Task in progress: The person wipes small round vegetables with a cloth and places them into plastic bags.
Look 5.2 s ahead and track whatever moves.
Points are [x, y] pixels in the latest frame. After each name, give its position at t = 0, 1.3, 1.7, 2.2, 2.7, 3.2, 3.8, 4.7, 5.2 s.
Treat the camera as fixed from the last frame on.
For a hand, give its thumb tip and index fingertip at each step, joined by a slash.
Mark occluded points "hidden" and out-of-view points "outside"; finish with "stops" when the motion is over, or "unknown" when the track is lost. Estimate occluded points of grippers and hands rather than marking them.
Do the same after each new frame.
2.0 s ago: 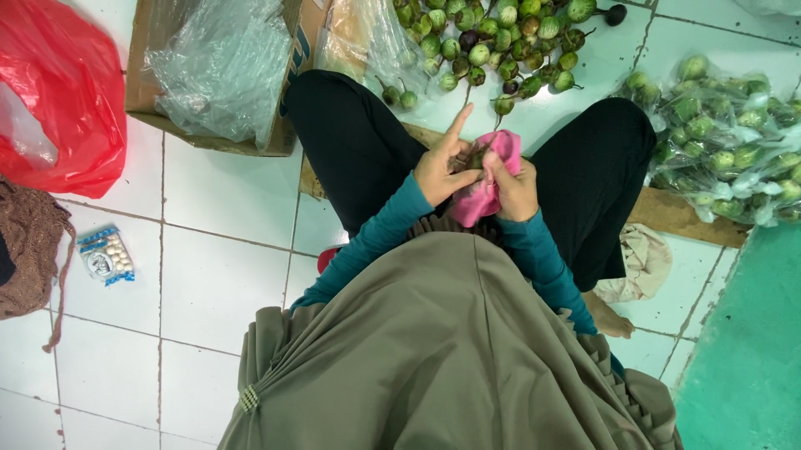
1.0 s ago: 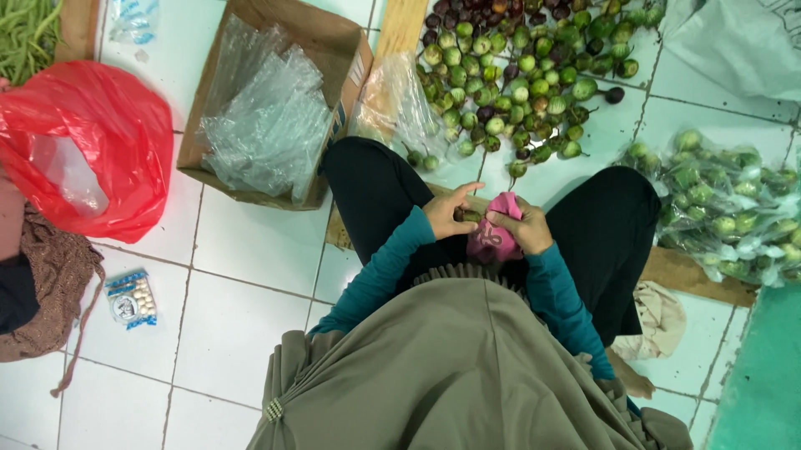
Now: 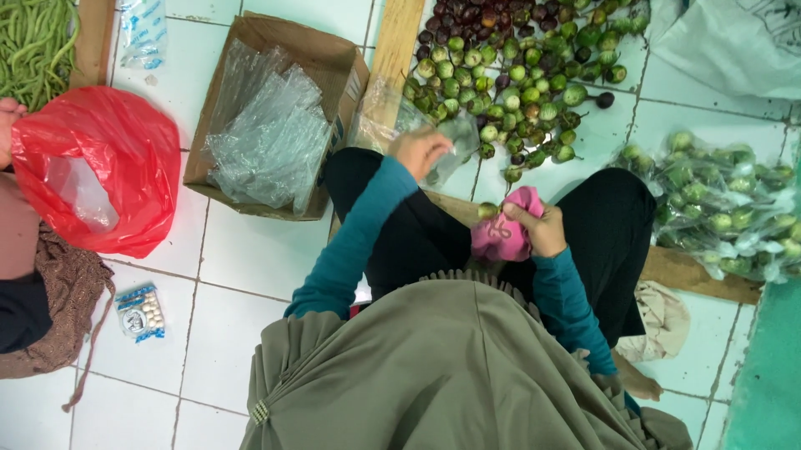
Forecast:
pink cloth: [506, 229] [497, 208] [506, 240] [497, 239] [522, 256] stops
small clear plastic bag with eggplants: [448, 143] [451, 171] [456, 170] [448, 169] [463, 166] [473, 178] [504, 170] [525, 210] [520, 233]
left hand: [449, 148]/[450, 147] [450, 180]/[447, 180] [444, 174]/[440, 175] [460, 175]/[452, 175] [476, 185]/[465, 181] [472, 182]/[469, 181] [540, 211]/[504, 142] [523, 237]/[513, 243] [506, 269]/[516, 291]
right hand: [499, 207]/[511, 215] [477, 181]/[481, 195] [499, 206]/[510, 230] [496, 217]/[498, 209] [502, 185]/[481, 171] [490, 168]/[494, 167] [525, 182]/[542, 186] [566, 208]/[567, 206] [543, 214]/[542, 217]

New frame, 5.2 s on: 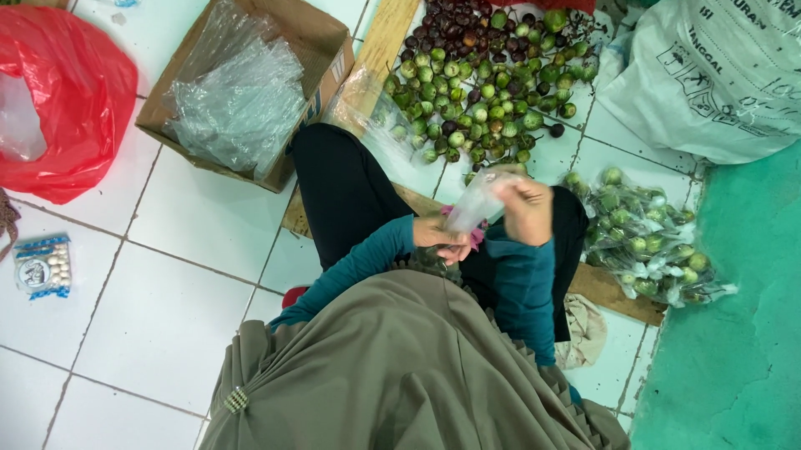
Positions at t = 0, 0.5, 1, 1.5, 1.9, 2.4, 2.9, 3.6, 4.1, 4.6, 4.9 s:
small clear plastic bag with eggplants: [471, 210] [475, 194] [475, 196] [486, 202] [478, 185] [487, 191] [482, 204] [468, 218] [462, 223] [453, 196] [446, 195]
left hand: [455, 235]/[461, 259] [469, 216]/[464, 239] [470, 224]/[464, 240] [474, 200]/[468, 234] [462, 196]/[467, 217] [463, 200]/[464, 222] [465, 210]/[462, 236] [460, 208]/[445, 223] [462, 205]/[456, 211] [464, 195]/[466, 176] [453, 181]/[459, 172]
right hand: [493, 184]/[492, 188] [460, 201]/[461, 208] [448, 211]/[458, 196] [512, 171]/[511, 167] [468, 198]/[475, 188] [541, 157]/[535, 151] [491, 190]/[492, 183] [458, 208]/[457, 196] [468, 234]/[475, 225] [465, 182]/[458, 184] [463, 186]/[454, 187]

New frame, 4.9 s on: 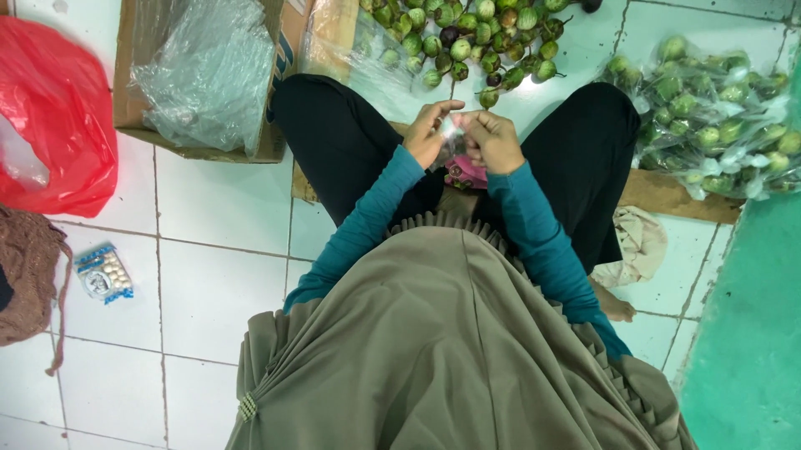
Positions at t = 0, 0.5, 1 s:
left hand: [455, 114]/[461, 100] [448, 118]/[450, 115] [455, 133]/[448, 133]

